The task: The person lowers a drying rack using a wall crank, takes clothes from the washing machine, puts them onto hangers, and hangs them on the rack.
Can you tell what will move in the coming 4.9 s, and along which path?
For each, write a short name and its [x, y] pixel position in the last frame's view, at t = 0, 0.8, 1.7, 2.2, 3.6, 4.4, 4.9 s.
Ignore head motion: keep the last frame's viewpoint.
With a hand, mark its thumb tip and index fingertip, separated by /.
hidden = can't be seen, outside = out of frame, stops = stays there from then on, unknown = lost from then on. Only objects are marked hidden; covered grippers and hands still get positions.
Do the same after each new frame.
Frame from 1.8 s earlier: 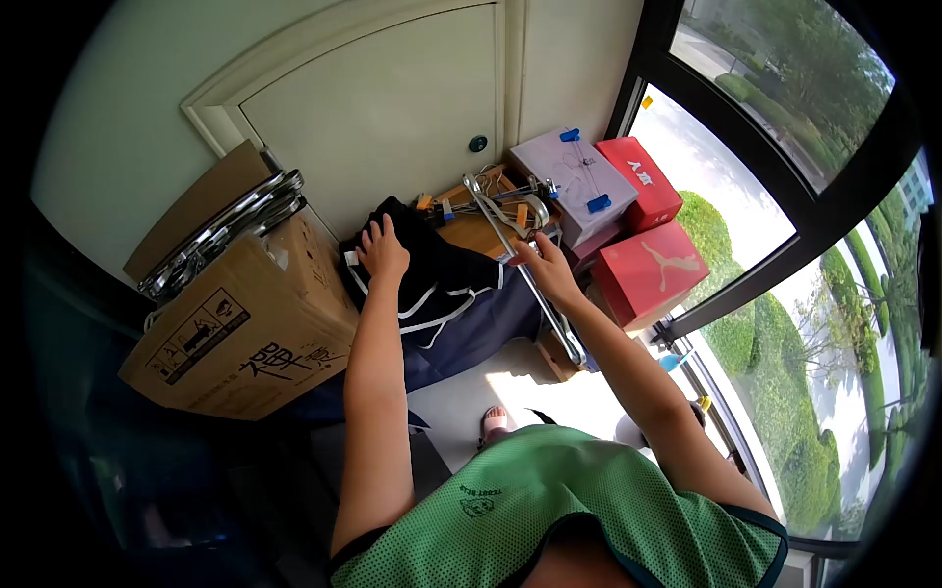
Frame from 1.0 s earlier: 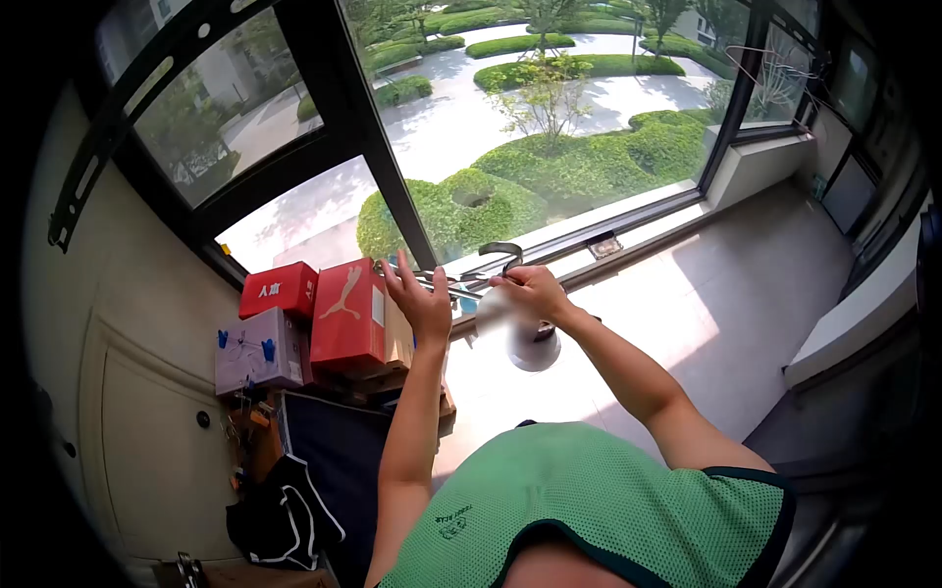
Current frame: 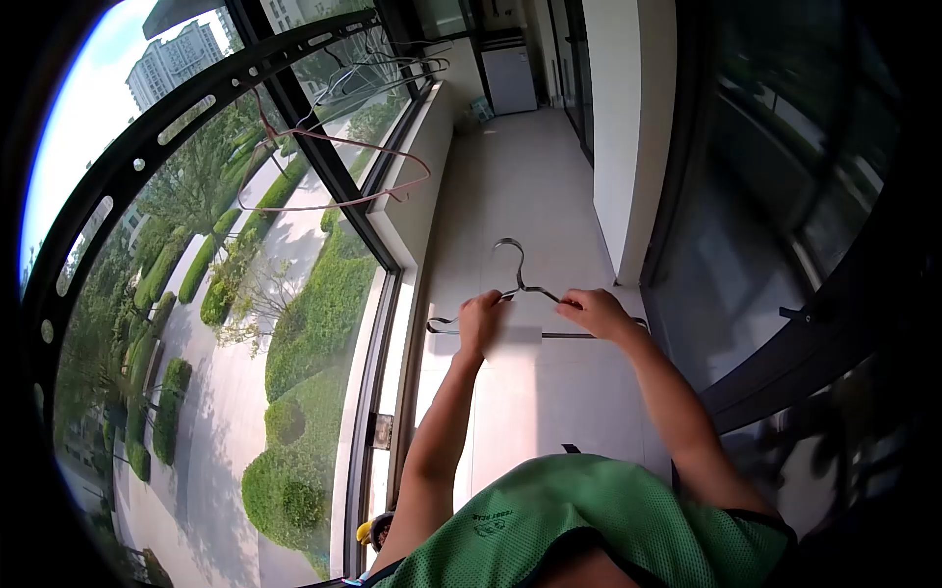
silver metal hanger: [527, 307] [542, 160] [519, 96] [502, 76] [502, 47] [495, 51] [492, 51]
left hand: [505, 299]/[502, 303] [531, 158]/[523, 165] [521, 88]/[514, 94] [500, 69]/[497, 75] [502, 44]/[499, 47] [491, 49]/[490, 50] [487, 50]/[487, 51]
right hand: [559, 308]/[570, 310] [565, 154]/[569, 161] [538, 95]/[541, 98] [521, 76]/[526, 79] [515, 45]/[516, 46] [508, 45]/[509, 47] [508, 64]/[509, 66]

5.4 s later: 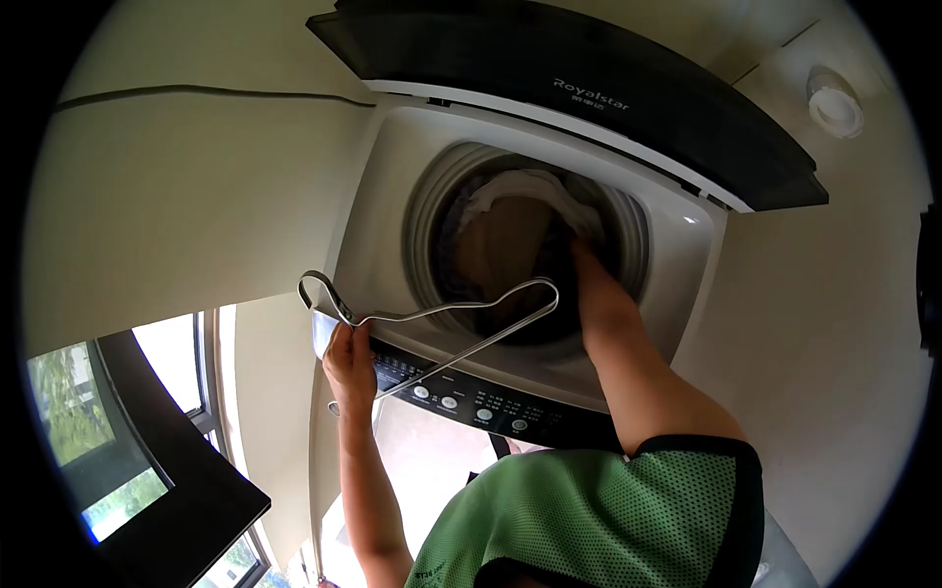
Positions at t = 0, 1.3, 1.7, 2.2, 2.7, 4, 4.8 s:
silver metal hanger: [408, 334] [312, 509] [322, 583] outside outside outside outside
white T-shirt: [527, 188] outside outside [298, 578] outside outside outside
left hand: [363, 326]/[367, 320] [306, 519]/[302, 515] [315, 584]/[301, 568] outside outside outside outside

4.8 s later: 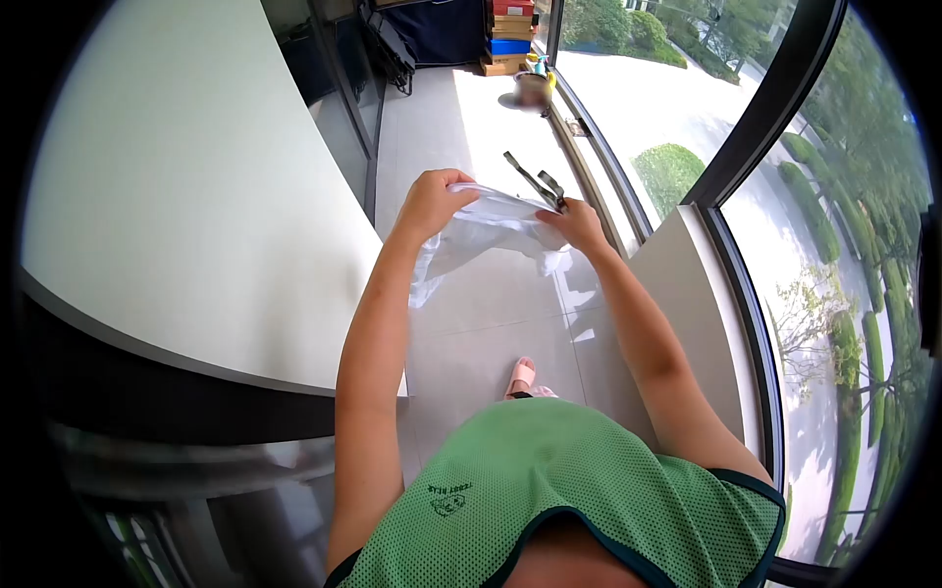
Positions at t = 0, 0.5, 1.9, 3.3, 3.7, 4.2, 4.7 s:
silver metal hanger: [551, 197] [509, 95] [454, 23] outside outside outside outside
white T-shirt: [483, 235] [467, 167] [406, 60] [428, 13] outside outside outside
left hand: [475, 194]/[471, 192] [402, 134]/[398, 134] [407, 25]/[404, 33] outside/[407, 4] outside outside outside
right hand: [539, 216]/[557, 215] [519, 100]/[518, 98] [452, 18]/[460, 23] [470, 3]/[471, 2] outside outside outside

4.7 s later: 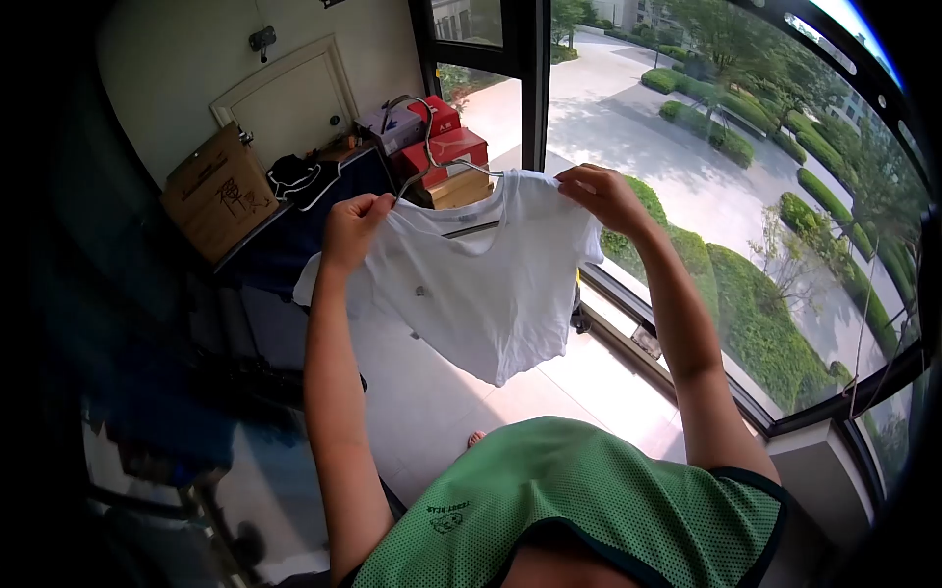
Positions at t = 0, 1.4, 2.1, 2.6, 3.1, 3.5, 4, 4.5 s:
silver metal hanger: [455, 184] [363, 60] [392, 27] [401, 9] [372, 12] [366, 19] [371, 17] [376, 16]
white T-shirt: [478, 276] [399, 121] [390, 105] [396, 91] [372, 83] [380, 99] [381, 95] [388, 95]
left hand: [390, 197]/[382, 221] [344, 105]/[337, 105] [355, 45]/[352, 51] [330, 39]/[324, 30] [296, 45]/[293, 39] [312, 61]/[308, 63] [338, 49]/[329, 51] [332, 54]/[314, 45]
right hand: [563, 193]/[557, 179] [443, 62]/[445, 59] [479, 53]/[481, 55] [475, 34]/[478, 36] [445, 31]/[448, 31] [443, 24]/[444, 19] [441, 19]/[447, 17] [469, 36]/[476, 39]

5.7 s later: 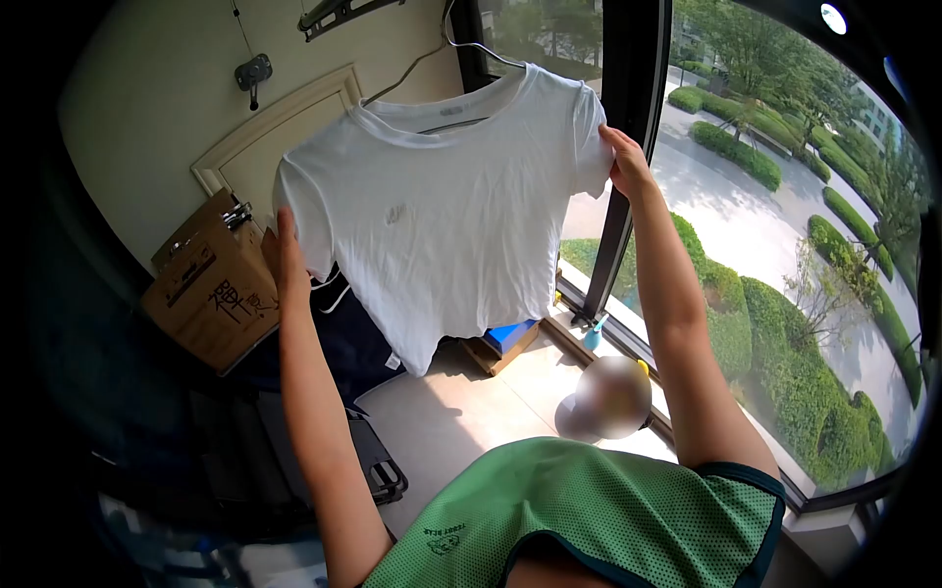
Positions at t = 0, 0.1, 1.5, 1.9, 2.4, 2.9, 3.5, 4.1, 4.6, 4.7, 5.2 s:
white T-shirt: [449, 218] [449, 220] [455, 219] [467, 216] [494, 193] [499, 210] [498, 193] [497, 219] [492, 217] [494, 222] [497, 208]
left hand: [275, 207]/[283, 208] [277, 205]/[279, 211] [262, 211]/[266, 216] [319, 248]/[327, 237] [397, 221]/[402, 217] [359, 213]/[357, 211] [356, 214]/[352, 212] [394, 246]/[397, 242] [368, 281]/[383, 286] [356, 282]/[371, 284] [356, 278]/[368, 280]
right hand: [602, 127]/[595, 127] [615, 125]/[610, 129] [644, 128]/[639, 133] [619, 174]/[589, 174] [610, 155]/[594, 154] [642, 150]/[639, 149] [647, 151]/[643, 151] [615, 188]/[601, 194] [618, 219]/[609, 225] [629, 214]/[619, 218] [642, 210]/[632, 215]

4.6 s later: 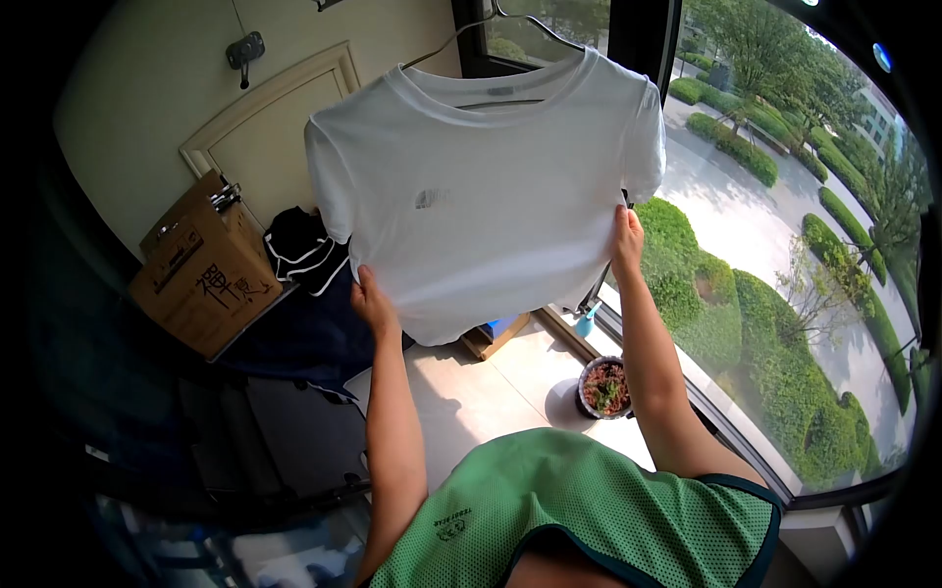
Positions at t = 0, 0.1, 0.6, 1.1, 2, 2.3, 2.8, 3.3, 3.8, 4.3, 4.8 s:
white T-shirt: [490, 201] [492, 206] [495, 192] [496, 202] [490, 202] [484, 210] [495, 215] [497, 213] [497, 211] [489, 212] [496, 228]
left hand: [359, 266]/[375, 271] [347, 267]/[362, 269] [346, 263]/[358, 264] [352, 259]/[361, 259] [415, 311]/[422, 313] [391, 312]/[402, 311] [360, 304]/[372, 306] [359, 300]/[371, 304] [386, 292]/[398, 299] [413, 335]/[417, 334] [386, 338]/[391, 342]
right hand: [619, 208]/[610, 213] [631, 203]/[621, 207] [644, 200]/[634, 205] [642, 202]/[634, 206] [609, 260]/[600, 265] [622, 256]/[613, 267] [656, 239]/[646, 249] [660, 238]/[652, 248] [628, 244]/[617, 250] [600, 300]/[593, 306] [648, 270]/[643, 279]

